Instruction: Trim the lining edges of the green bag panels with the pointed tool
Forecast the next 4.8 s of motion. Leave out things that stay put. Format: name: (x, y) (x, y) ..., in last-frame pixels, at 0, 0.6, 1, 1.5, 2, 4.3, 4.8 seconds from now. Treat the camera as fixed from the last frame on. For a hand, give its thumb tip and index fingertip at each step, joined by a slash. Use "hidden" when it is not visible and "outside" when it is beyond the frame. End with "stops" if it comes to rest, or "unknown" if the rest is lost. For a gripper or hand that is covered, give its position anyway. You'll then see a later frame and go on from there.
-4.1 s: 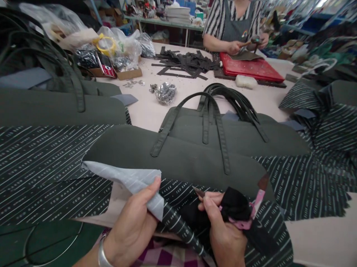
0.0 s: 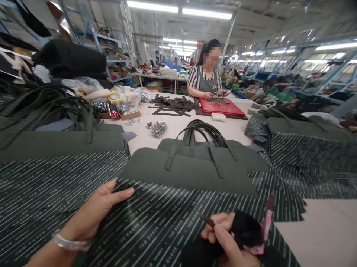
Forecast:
pink pointed tools bunched with black cloth: (248, 233) (205, 211) (204, 215) (203, 218) (205, 216) hidden hidden
green bag panel with striped lining: (187, 197) (176, 209) (174, 213) (172, 217) (172, 220) (55, 150) (55, 150)
green bag panel with striped lining: (240, 163) (240, 163) (240, 163) (240, 163) (240, 163) (208, 173) (217, 170)
left hand: (139, 191)/(136, 181) (140, 203)/(139, 197) (144, 199)/(145, 194) (150, 201)/(155, 197) (147, 201)/(154, 197) (167, 166)/(164, 163) (166, 162)/(165, 164)
right hand: (218, 221)/(216, 238) (183, 211)/(182, 214) (184, 213)/(180, 221) (182, 215)/(177, 220) (185, 210)/(181, 223) unknown

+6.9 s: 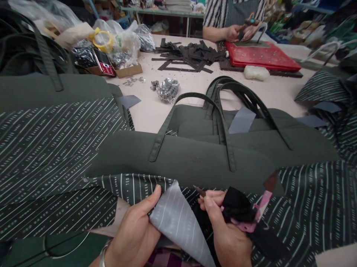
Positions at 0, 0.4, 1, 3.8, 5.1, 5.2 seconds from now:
pink pointed tools bunched with black cloth: hidden (236, 209) (246, 211) outside (234, 218) (233, 218)
green bag panel with striped lining: (190, 189) (189, 190) (192, 191) (28, 123) stops
green bag panel with striped lining: (271, 158) (271, 158) (271, 158) (190, 189) (186, 194) (186, 195)
left hand: (166, 187)/(172, 183) (165, 187)/(171, 184) (160, 188)/(166, 184) (106, 188)/(107, 166) (153, 192)/(171, 189) (153, 193)/(171, 191)

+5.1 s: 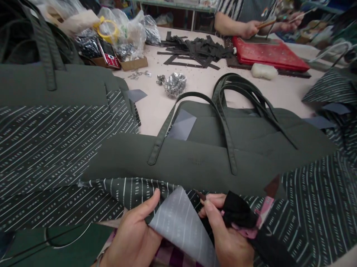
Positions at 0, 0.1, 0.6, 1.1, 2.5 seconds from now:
pink pointed tools bunched with black cloth: (243, 214) (242, 214) (234, 215) (239, 216) (242, 217)
right hand: (208, 205)/(203, 215) (206, 204)/(202, 214) (202, 201)/(198, 208) (205, 205)/(199, 214) (204, 202)/(200, 213)

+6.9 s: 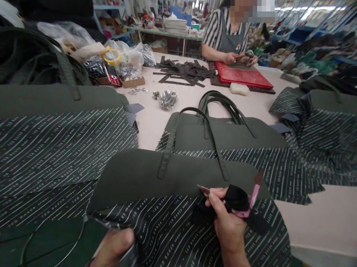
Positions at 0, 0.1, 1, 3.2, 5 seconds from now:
pink pointed tools bunched with black cloth: (238, 202) (237, 202) (239, 208) hidden (250, 207)
green bag panel with striped lining: hidden (190, 201) (185, 204) (129, 150) (52, 119)
right hand: (211, 192)/(210, 201) (211, 192)/(209, 202) (214, 199)/(213, 210) unknown

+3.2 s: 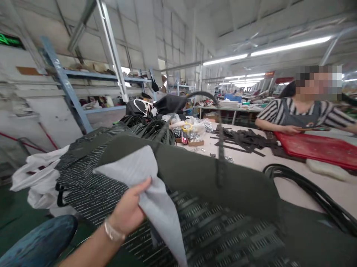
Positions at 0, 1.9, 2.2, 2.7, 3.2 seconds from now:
green bag panel with striped lining: (181, 200) (150, 159) stops
green bag panel with striped lining: (318, 241) hidden outside outside outside

